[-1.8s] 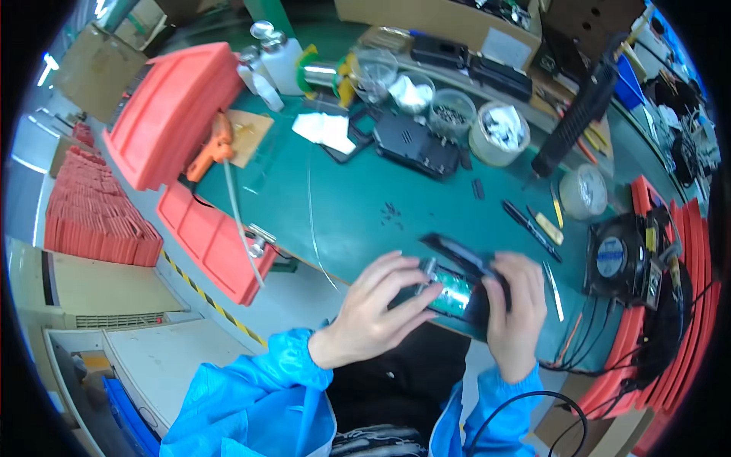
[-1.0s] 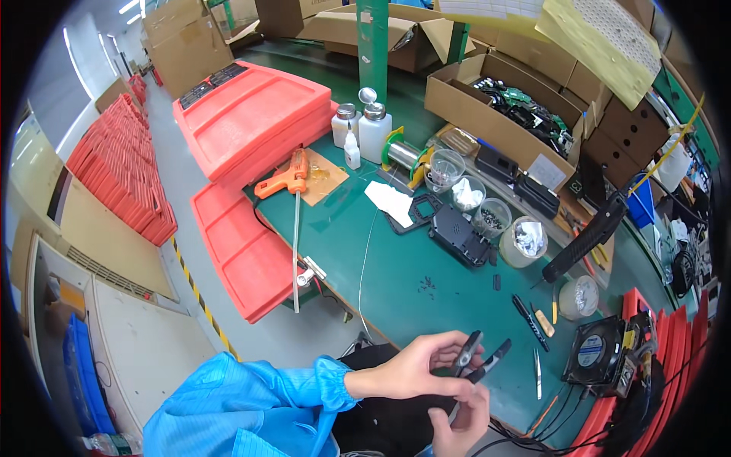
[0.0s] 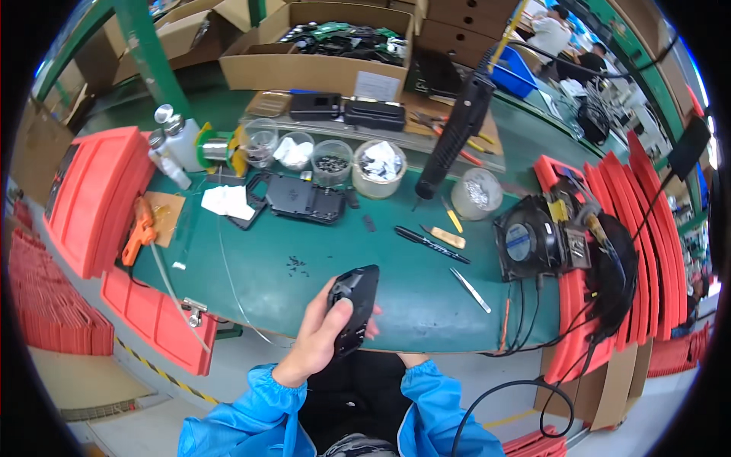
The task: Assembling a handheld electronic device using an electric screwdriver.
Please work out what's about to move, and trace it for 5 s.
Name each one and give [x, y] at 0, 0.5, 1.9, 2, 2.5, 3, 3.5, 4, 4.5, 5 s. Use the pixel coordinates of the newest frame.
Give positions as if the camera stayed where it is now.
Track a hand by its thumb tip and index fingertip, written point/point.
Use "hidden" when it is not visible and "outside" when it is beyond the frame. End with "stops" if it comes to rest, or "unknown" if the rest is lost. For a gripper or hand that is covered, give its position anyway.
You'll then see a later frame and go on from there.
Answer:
black handheld device with screen and circuit board: [347, 306] [340, 305] [367, 290] [365, 290] [364, 296] [347, 295] [346, 300] [343, 300] [341, 300] [327, 294]
black plastic back cover: [360, 304] [352, 304] [380, 281] [379, 279] [378, 285] [364, 284] [361, 291] [356, 296] [355, 297] [341, 290]
green-edged power connector with red and black wires: hidden hidden hidden hidden hidden [387, 354] [405, 375] [428, 320] [378, 313] [351, 325]
left hand: [349, 299]/[366, 279] [339, 298]/[358, 275] [374, 308]/[372, 273] [373, 309]/[372, 274] [367, 314]/[370, 272] [355, 304]/[363, 267] [351, 303]/[361, 268] [341, 299]/[360, 274] [339, 295]/[358, 277] [312, 283]/[345, 275]
right hand: [385, 337]/[392, 322] [301, 343]/[299, 322] [266, 358]/[271, 362] [255, 361]/[256, 366] [363, 378]/[365, 369] [421, 364]/[426, 364] [414, 397]/[412, 390] [424, 343]/[423, 326] [374, 330]/[384, 300] [351, 341]/[356, 320]

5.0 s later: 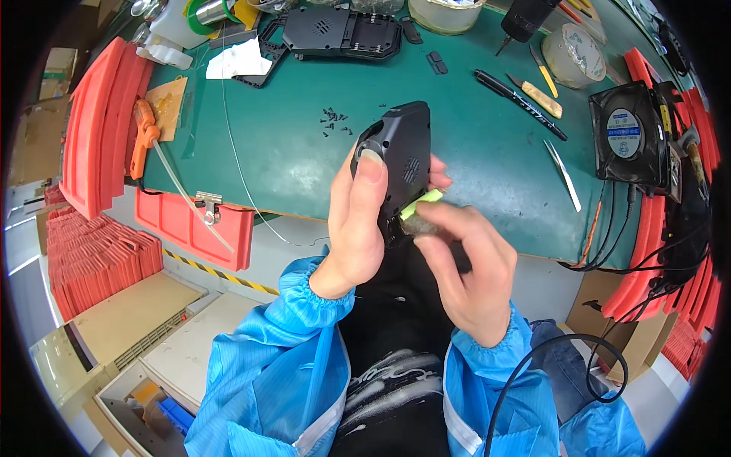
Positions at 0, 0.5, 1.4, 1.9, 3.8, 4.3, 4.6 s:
black handheld device with screen and circuit board: [388, 169] [382, 169] [402, 175] [493, 151] [494, 166] stops
green-edged power connector with red and black wires: [419, 215] [417, 221] [432, 223] hidden hidden hidden hidden
left hand: [367, 153]/[414, 141] [382, 184]/[403, 130] [402, 177]/[409, 121] [476, 234]/[461, 121] unknown
right hand: [418, 237]/[428, 208] [413, 242]/[427, 218] [418, 240]/[438, 189] [477, 178]/[476, 136] [495, 193]/[470, 152] stops

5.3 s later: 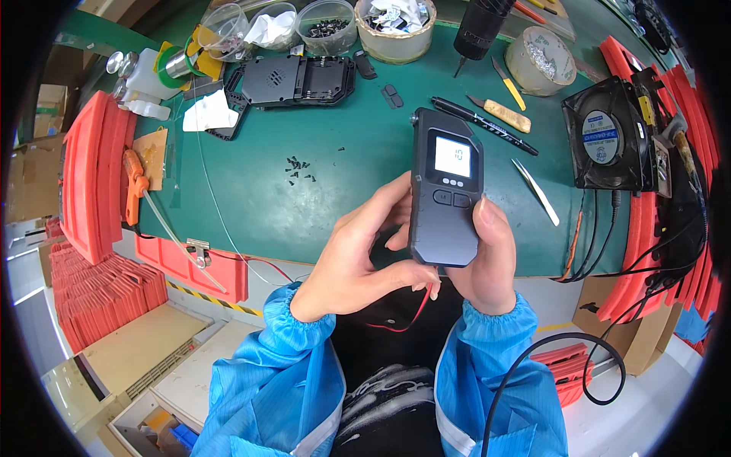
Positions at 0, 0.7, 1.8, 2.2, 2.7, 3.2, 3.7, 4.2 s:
black handheld device with screen and circuit board: [447, 189] [446, 188] [444, 201] [445, 198] [445, 199] [445, 201] [445, 201] [432, 201]
left hand: [434, 280]/[416, 174] [432, 274]/[416, 170] [428, 298]/[428, 212] [428, 297]/[430, 214] [422, 296]/[428, 210] [422, 297]/[428, 211] [419, 293]/[429, 207] [416, 266]/[417, 187]
right hand: [486, 194]/[422, 181] [496, 189]/[423, 180] [491, 215]/[423, 199] [493, 210]/[424, 204] [487, 217]/[424, 208] [480, 222]/[420, 205] [473, 227]/[422, 201] [436, 246]/[416, 203]

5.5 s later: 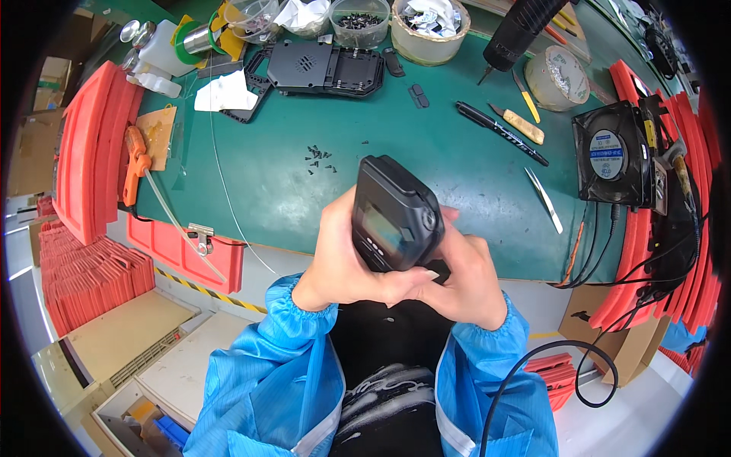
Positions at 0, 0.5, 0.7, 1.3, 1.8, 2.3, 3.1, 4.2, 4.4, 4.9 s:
black handheld device with screen and circuit board: [391, 221] [344, 201] [375, 204] [404, 216] [383, 213] [404, 219] [421, 229] [432, 217] stops
black plastic back cover: [420, 200] [373, 196] [408, 193] [434, 195] [422, 204] [442, 208] [435, 186] [422, 173] stops
green-edged power connector with red and black wires: hidden [417, 281] [401, 347] hidden hidden hidden hidden hidden hidden hidden
black electric screwdriver: [522, 30] [522, 30] [522, 30] [522, 30] [522, 30] [522, 30] [522, 30] [522, 30] [522, 30] [468, 36]
left hand: [430, 274]/[419, 201] [391, 247]/[370, 189] [419, 253]/[386, 171] [442, 280]/[409, 166] [422, 268]/[406, 168] [441, 282]/[398, 167] [395, 241]/[379, 179] [418, 248]/[409, 196] stops
right hand: [384, 290]/[407, 242] [412, 289]/[424, 244] [415, 349]/[396, 324] [442, 275]/[447, 266] [381, 297]/[413, 244] [398, 297]/[432, 259] [477, 212]/[485, 200] [527, 131]/[515, 109] [591, 1]/[602, 2] outside

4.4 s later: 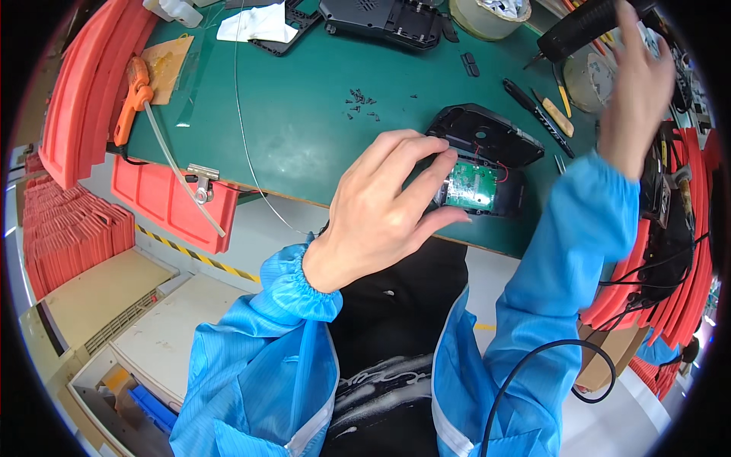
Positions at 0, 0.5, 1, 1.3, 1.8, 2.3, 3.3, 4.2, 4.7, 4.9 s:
black electric screwdriver: [591, 23] [568, 25] [532, 28] [555, 64] [561, 94] [554, 91] [565, 97] [583, 110] [603, 187] [605, 201]

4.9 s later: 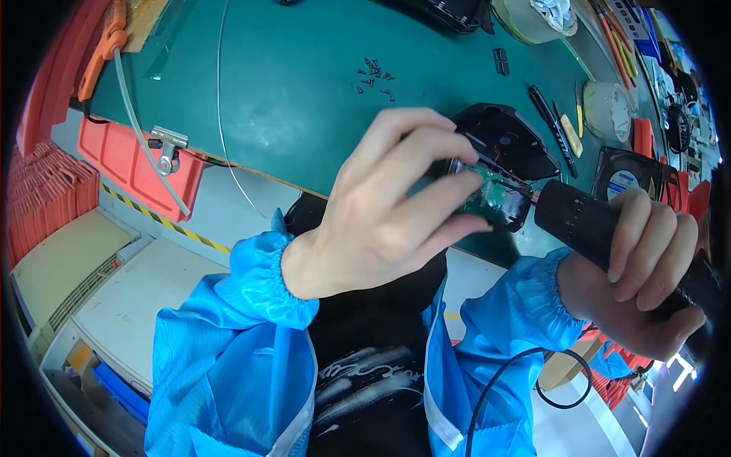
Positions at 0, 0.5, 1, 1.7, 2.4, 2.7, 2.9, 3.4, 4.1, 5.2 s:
black electric screwdriver: [623, 246] [615, 259] [608, 235] [580, 204] [573, 201] [564, 197] [568, 197] [648, 197] [600, 137] [588, 224]
left hand: [457, 223]/[472, 182] [461, 201]/[474, 180] [446, 218]/[474, 157] stops

